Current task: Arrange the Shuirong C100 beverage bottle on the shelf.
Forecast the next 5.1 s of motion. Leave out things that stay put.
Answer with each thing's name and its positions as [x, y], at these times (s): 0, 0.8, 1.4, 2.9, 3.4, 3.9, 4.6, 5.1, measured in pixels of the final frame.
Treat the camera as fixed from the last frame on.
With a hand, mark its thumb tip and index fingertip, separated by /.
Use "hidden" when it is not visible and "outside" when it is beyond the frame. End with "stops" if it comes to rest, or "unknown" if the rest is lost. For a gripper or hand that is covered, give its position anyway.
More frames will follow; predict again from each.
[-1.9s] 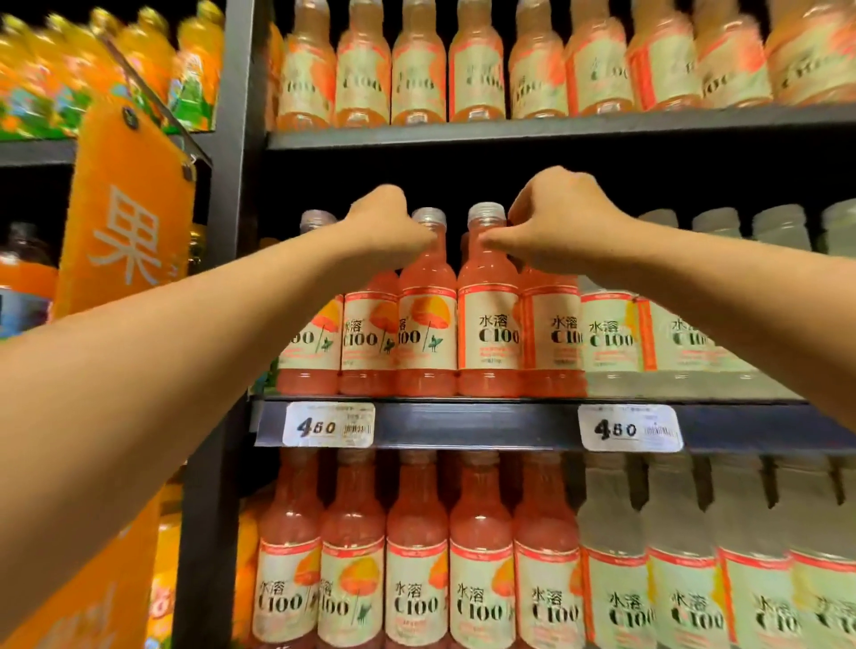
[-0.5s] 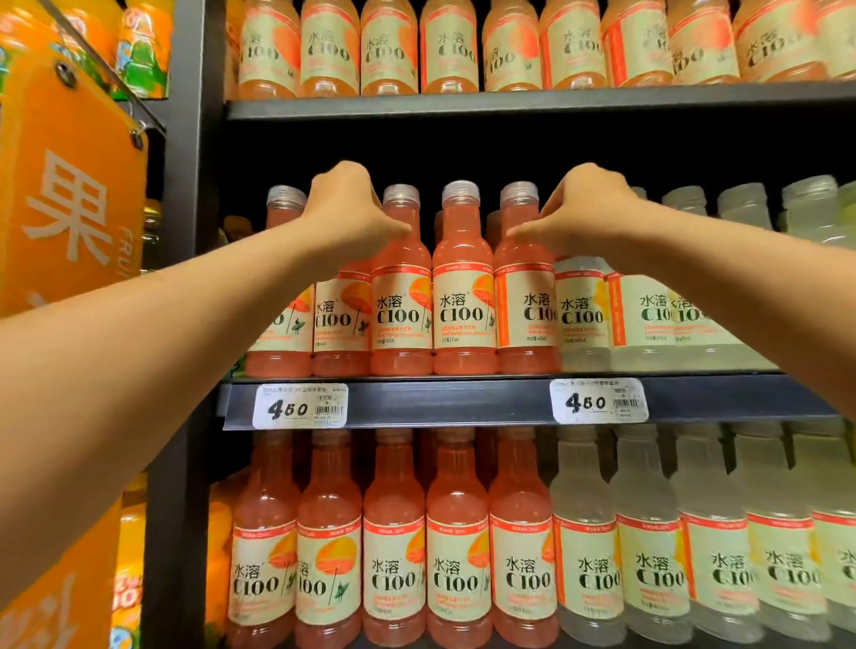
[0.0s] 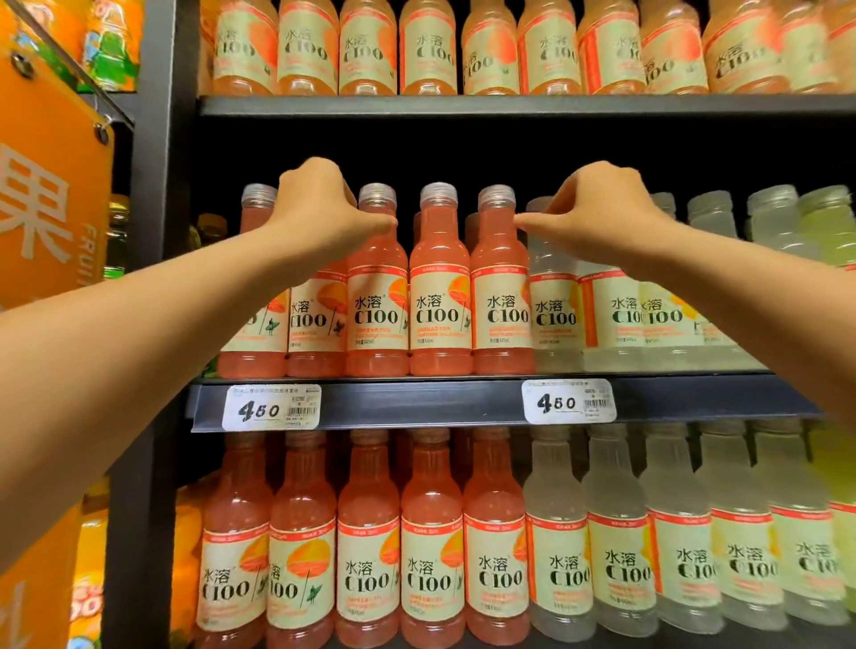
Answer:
red C100 bottle: [317, 298] [317, 298] [322, 290] [317, 298] [358, 259] stops
red C100 bottle: [502, 282] [505, 307] stops
cloudy white C100 bottle: [610, 301] [610, 301] [610, 301] [610, 301] [610, 301] [610, 301] [638, 289] [644, 286]
cloudy white C100 bottle: [666, 310] [666, 310] [666, 310] [666, 310] [666, 310] [666, 310] [690, 289] [691, 286]
left hand: [395, 216]/[360, 232] [409, 226]/[369, 237] [271, 203]/[256, 218] [283, 215]/[264, 195] [418, 209]/[406, 220] [616, 228]/[586, 235] [656, 217]/[614, 207] [646, 230]/[603, 218]
right hand: [511, 214]/[549, 226] [529, 244]/[566, 225] [307, 202]/[356, 202] [287, 202]/[319, 183] [555, 177]/[572, 180] [769, 236]/[757, 229] [634, 231]/[699, 220] [646, 238]/[687, 224]

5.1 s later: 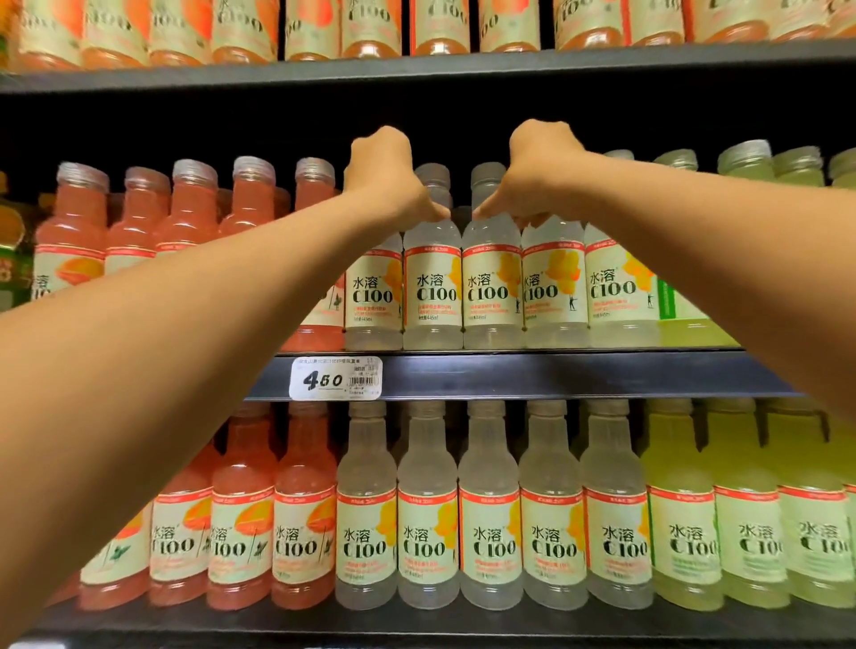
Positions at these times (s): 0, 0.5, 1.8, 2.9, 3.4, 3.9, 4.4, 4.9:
cloudy white C100 bottle: [432, 261] [435, 262] [473, 217] stops
cloudy white C100 bottle: [492, 261] [492, 261] [464, 215] stops
cloudy white C100 bottle: [554, 270] [554, 270] [554, 262] [548, 264] [504, 200] stops
cloudy white C100 bottle: [621, 274] [621, 274] [612, 258] [611, 261] [553, 286] stops
green C100 bottle: [686, 310] [686, 310] [686, 310] [686, 310] [686, 310] [715, 254] [702, 253] [693, 254]
green C100 bottle: [746, 161] [746, 161] [746, 161] [746, 161] [746, 161] [853, 249] [802, 254] [792, 254]
left hand: [455, 202]/[417, 190] [451, 199]/[415, 189] [584, 189]/[555, 176] [576, 175]/[554, 174] [708, 171]/[656, 186] [722, 204]/[664, 196] [718, 204]/[665, 196] [705, 196]/[665, 186]
right hand: [473, 211]/[510, 195] [460, 203]/[503, 181] [589, 197]/[629, 181] [594, 182]/[645, 168] [782, 155]/[815, 166] [730, 198]/[788, 178] [720, 203]/[767, 181] [775, 169]/[792, 162]

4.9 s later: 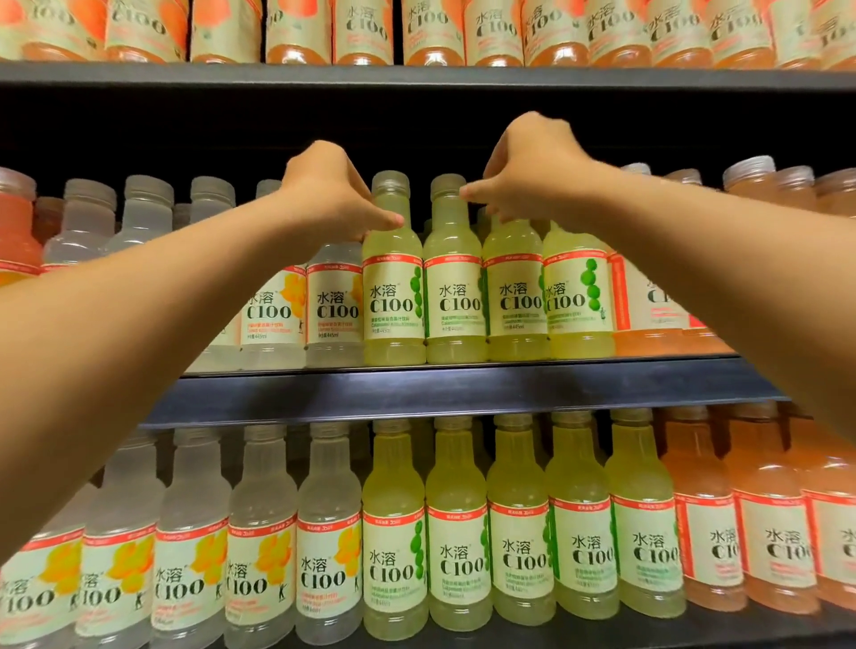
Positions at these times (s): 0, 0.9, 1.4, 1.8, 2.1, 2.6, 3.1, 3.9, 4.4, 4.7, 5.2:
green C100 bottle: [393, 272] [402, 217] [402, 217] [402, 217] [402, 217] [402, 217] [402, 217] [402, 217] [402, 217] [402, 217] hidden
green C100 bottle: [453, 273] [555, 219] stops
green C100 bottle: [516, 278] [522, 271] [522, 269] [522, 272] [582, 209] stops
green C100 bottle: [579, 284] [594, 270] [599, 266] [618, 267] [837, 219] stops
peach C100 bottle: [647, 301] [647, 301] [647, 301] [647, 301] [647, 301] [669, 273] [683, 203] stops
peach C100 bottle: [705, 332] [705, 332] [705, 332] [705, 332] [705, 332] [705, 332] [724, 272] [719, 267] [706, 267] [697, 266] [701, 195]
peach C100 bottle: [753, 181] [753, 181] [753, 181] [753, 181] [753, 181] [777, 257] [785, 259] [799, 260] [826, 260] [844, 259] outside
left hand: [404, 214]/[377, 204] [530, 207]/[502, 192] [541, 209]/[500, 194] [540, 214]/[500, 199] [558, 186]/[527, 192] [737, 161]/[717, 161] [722, 198]/[723, 167] [740, 207]/[711, 178] [740, 203]/[700, 180] [741, 201]/[693, 183] outside
right hand: [460, 189]/[485, 183] [551, 216]/[585, 190] [548, 213]/[589, 190] [559, 192]/[608, 181] [690, 159]/[711, 132] [750, 195]/[799, 194] [749, 199]/[782, 192] [765, 193]/[775, 187] [762, 202]/[777, 186] [790, 182]/[801, 179] outside

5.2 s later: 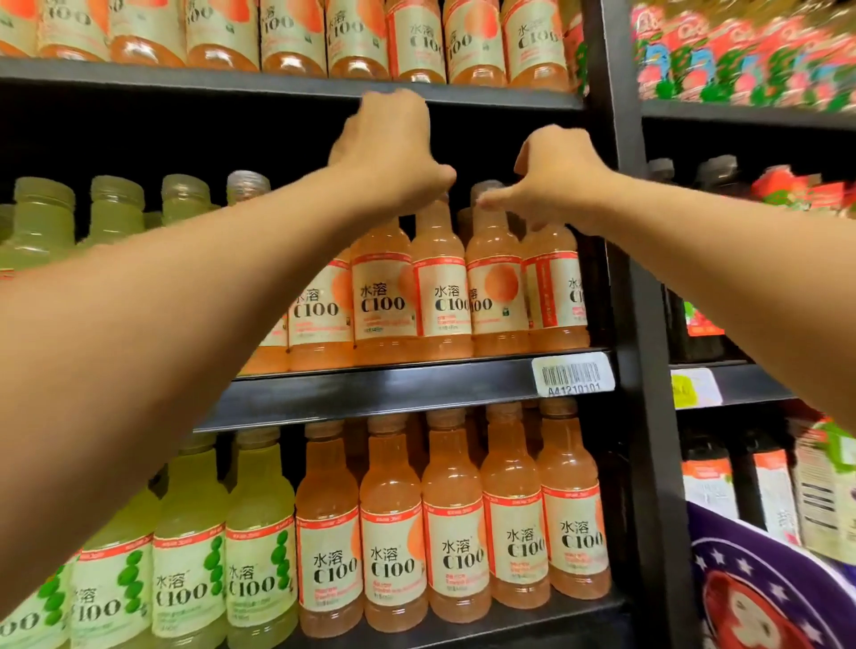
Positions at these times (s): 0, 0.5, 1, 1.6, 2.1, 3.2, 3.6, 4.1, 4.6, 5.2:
peach C100 bottle: [441, 277] [443, 286] [443, 289] [444, 283] [445, 286] [444, 295] [444, 295] [444, 295] [444, 295] [438, 285]
peach C100 bottle: [496, 272] [499, 272] [498, 275] [514, 272] [501, 292] stops
left hand: [452, 167]/[420, 164] [453, 201]/[450, 184] [446, 199]/[444, 188] [458, 212]/[439, 196] [459, 215]/[441, 201] [445, 203]/[446, 191] [393, 285]/[355, 241] [403, 339]/[361, 312] stops
right hand: [474, 193]/[516, 183] [460, 212]/[503, 202] [480, 213]/[505, 204] [472, 214]/[507, 196] [532, 200]/[539, 191] [530, 214]/[540, 198] [440, 193]/[461, 154] [370, 235]/[398, 213] [369, 241]/[395, 231] [407, 208]/[434, 202]

